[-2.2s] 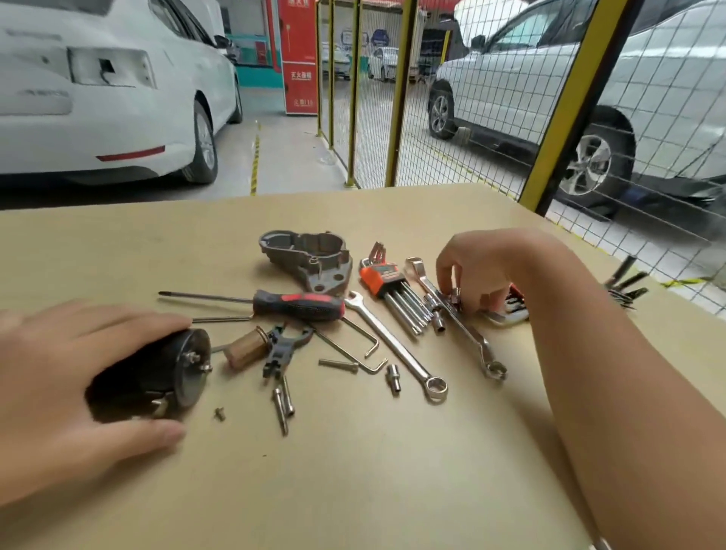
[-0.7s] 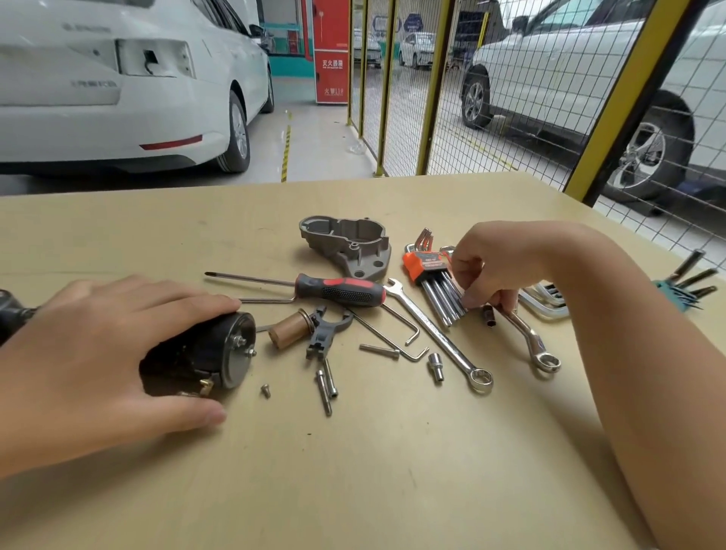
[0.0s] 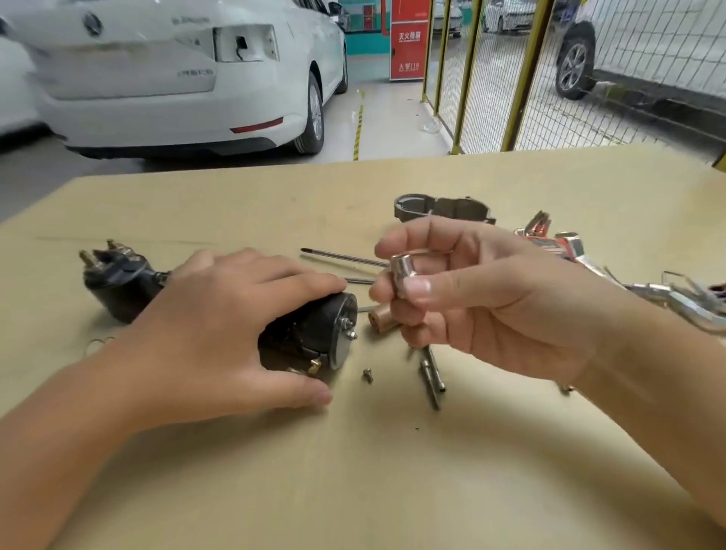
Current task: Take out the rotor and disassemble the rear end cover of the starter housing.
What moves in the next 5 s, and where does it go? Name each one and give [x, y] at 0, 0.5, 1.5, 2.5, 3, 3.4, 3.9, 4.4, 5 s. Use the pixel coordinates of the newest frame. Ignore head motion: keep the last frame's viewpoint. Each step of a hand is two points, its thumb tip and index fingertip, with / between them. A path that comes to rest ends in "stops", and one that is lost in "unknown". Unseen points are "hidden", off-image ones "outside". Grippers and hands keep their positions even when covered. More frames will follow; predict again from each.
black cylindrical starter motor: [304, 335] [299, 339] [290, 329] [304, 337] stops
wide chrome socket: [403, 273] [372, 317] hidden [595, 278] stops
slim chrome socket: [629, 317] [629, 317] hidden hidden hidden hidden hidden [394, 240] [375, 294]
left hand: [334, 406]/[346, 294] [328, 405]/[343, 291] [311, 403]/[332, 286] [325, 411]/[354, 290] [322, 413]/[351, 293] [327, 408]/[353, 291] [331, 404]/[346, 288] [333, 400]/[346, 294] [334, 397]/[347, 286]
right hand: [414, 305]/[386, 260] [375, 341]/[365, 313] [421, 257]/[434, 252] [645, 343]/[650, 322] [682, 312]/[674, 321] [616, 317]/[632, 323] [572, 288]/[585, 297] [398, 241]/[386, 238] [376, 306]/[355, 278]

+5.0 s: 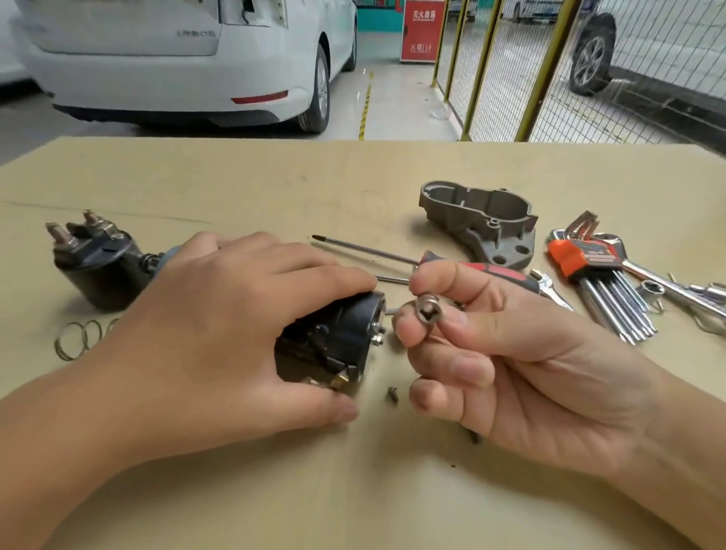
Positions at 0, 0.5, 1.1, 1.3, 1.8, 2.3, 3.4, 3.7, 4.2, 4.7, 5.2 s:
black cylindrical starter motor: [321, 340] [316, 341] [317, 341] [317, 342] [321, 339] [318, 340] [344, 333] [340, 344] [336, 344] [310, 342] [322, 330]
slim chrome socket: [429, 307] [407, 342] [394, 339] [384, 331] [378, 326] hidden hidden hidden hidden [379, 339] [384, 313]
left hand: [357, 422]/[375, 287] [357, 425]/[372, 288] [359, 423]/[371, 288] [359, 417]/[368, 284] [358, 416]/[372, 286] [359, 429]/[380, 286] [394, 349]/[406, 334] [383, 347]/[412, 332] [381, 354]/[401, 336] [335, 400]/[365, 281] [356, 371]/[366, 273]
right hand: [422, 320]/[398, 283] [411, 351]/[374, 322] [405, 326]/[407, 336] [395, 332]/[407, 345] [385, 320]/[388, 352] [372, 340]/[402, 363] [383, 326]/[405, 325] [387, 338]/[397, 321] [384, 326]/[380, 377] [377, 362]/[399, 360] [389, 302]/[401, 332]

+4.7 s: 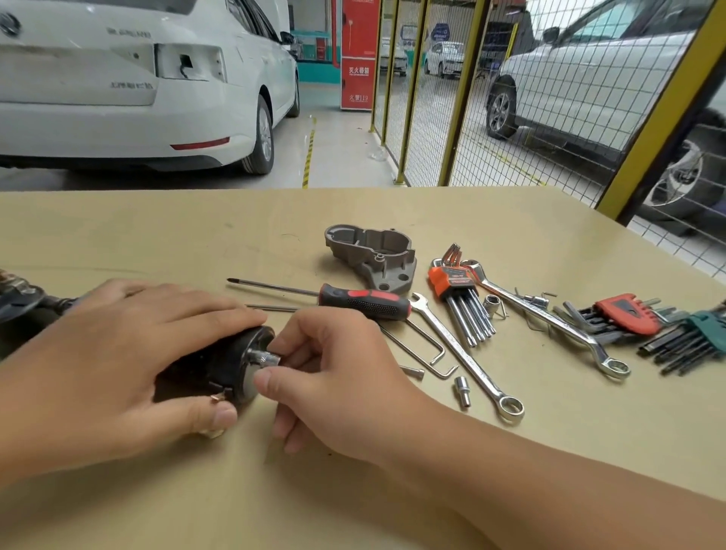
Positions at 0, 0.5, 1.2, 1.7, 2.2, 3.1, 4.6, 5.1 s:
black cylindrical starter motor: [208, 367] [218, 356] [219, 360] [219, 360] [216, 368] [233, 364] [240, 368] [238, 368]
slim chrome socket: [264, 358] [269, 337] [269, 345] [274, 346] [275, 355] [270, 355] [272, 356] hidden
left hand: [230, 414]/[259, 313] [248, 388]/[261, 306] [256, 390]/[263, 311] [255, 397]/[265, 311] [256, 405]/[279, 315] [267, 370]/[280, 343] [272, 357]/[283, 353] [263, 358]/[276, 353]
right hand: [264, 378]/[281, 374] [273, 328]/[286, 351] [276, 332]/[287, 346] [282, 332]/[288, 342] [277, 375]/[298, 348] [284, 341]/[289, 339] [277, 338]/[293, 386] [265, 355]/[286, 391]

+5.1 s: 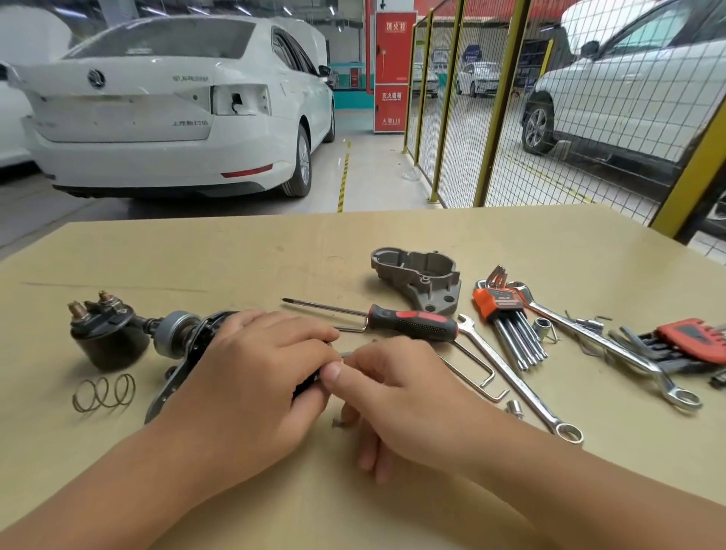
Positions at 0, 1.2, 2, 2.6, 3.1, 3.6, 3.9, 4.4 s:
black cylindrical starter motor: [301, 382] [273, 373] [270, 373] [270, 372] [271, 372] [269, 369] [243, 344] [260, 360]
slim chrome socket: hidden [325, 368] [360, 357] hidden hidden hidden hidden [373, 392]
left hand: [326, 373]/[335, 369] [303, 439]/[309, 337] [301, 434]/[312, 338] [299, 431]/[310, 335] [301, 431]/[311, 335] [315, 408]/[293, 351] [349, 462]/[300, 447] [291, 342]/[284, 341]
right hand: [327, 370]/[345, 405] [327, 355]/[329, 359] [356, 363]/[351, 343] [353, 386]/[351, 382] [340, 377]/[351, 376] [323, 356]/[328, 387] [322, 373]/[330, 374] [332, 343]/[330, 373]

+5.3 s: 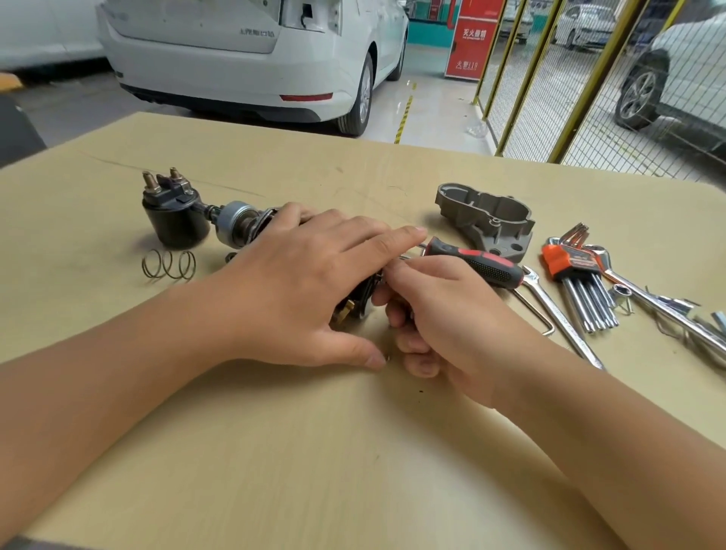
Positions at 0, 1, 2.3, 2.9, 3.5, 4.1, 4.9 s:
black cylindrical starter motor: [340, 289] [344, 290] [344, 293] [344, 294] [332, 280] [345, 274] [341, 252]
slim chrome socket: hidden hidden hidden hidden [454, 277] [424, 259] [400, 266]
left hand: [389, 360]/[413, 228] [373, 346]/[400, 227] [373, 347]/[405, 235] [373, 348]/[405, 235] [335, 350]/[387, 228] [337, 296]/[366, 235] [349, 292]/[363, 221]
right hand: [384, 263]/[378, 298] [376, 276]/[390, 299] [380, 272]/[386, 302] [382, 285]/[394, 297] [456, 290]/[424, 302] [418, 271]/[430, 262] [409, 263]/[413, 269]

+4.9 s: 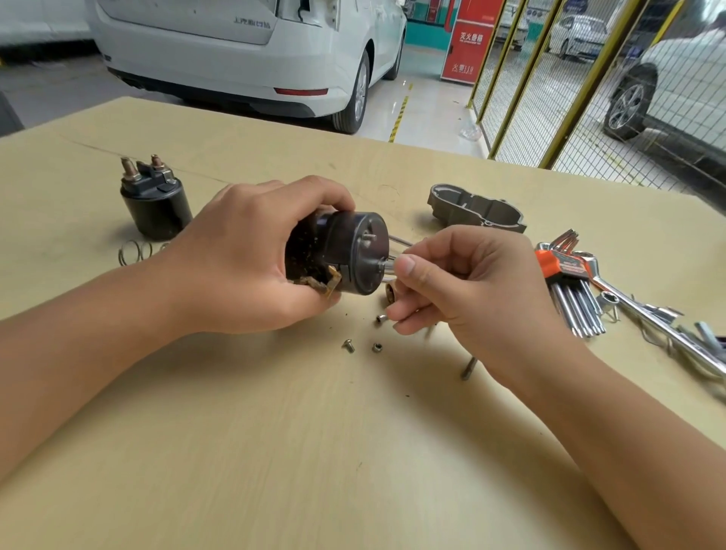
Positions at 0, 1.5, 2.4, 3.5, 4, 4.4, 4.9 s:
black cylindrical starter motor: [329, 249] [328, 245] [336, 236] [306, 237] [325, 249] [332, 247] [331, 247]
slim chrome socket: [389, 266] [391, 261] [402, 252] hidden [401, 265] [406, 248] [402, 263]
left hand: [336, 291]/[353, 218] [340, 291]/[350, 209] [351, 279]/[362, 204] [333, 288]/[347, 188] [341, 306]/[358, 208] [346, 301]/[363, 211] [344, 303]/[365, 212]
right hand: [399, 264]/[402, 270] [402, 231]/[412, 306] [422, 210]/[421, 285] [388, 184]/[411, 260] [411, 238]/[436, 314] [399, 246]/[423, 288] [412, 244]/[410, 269]

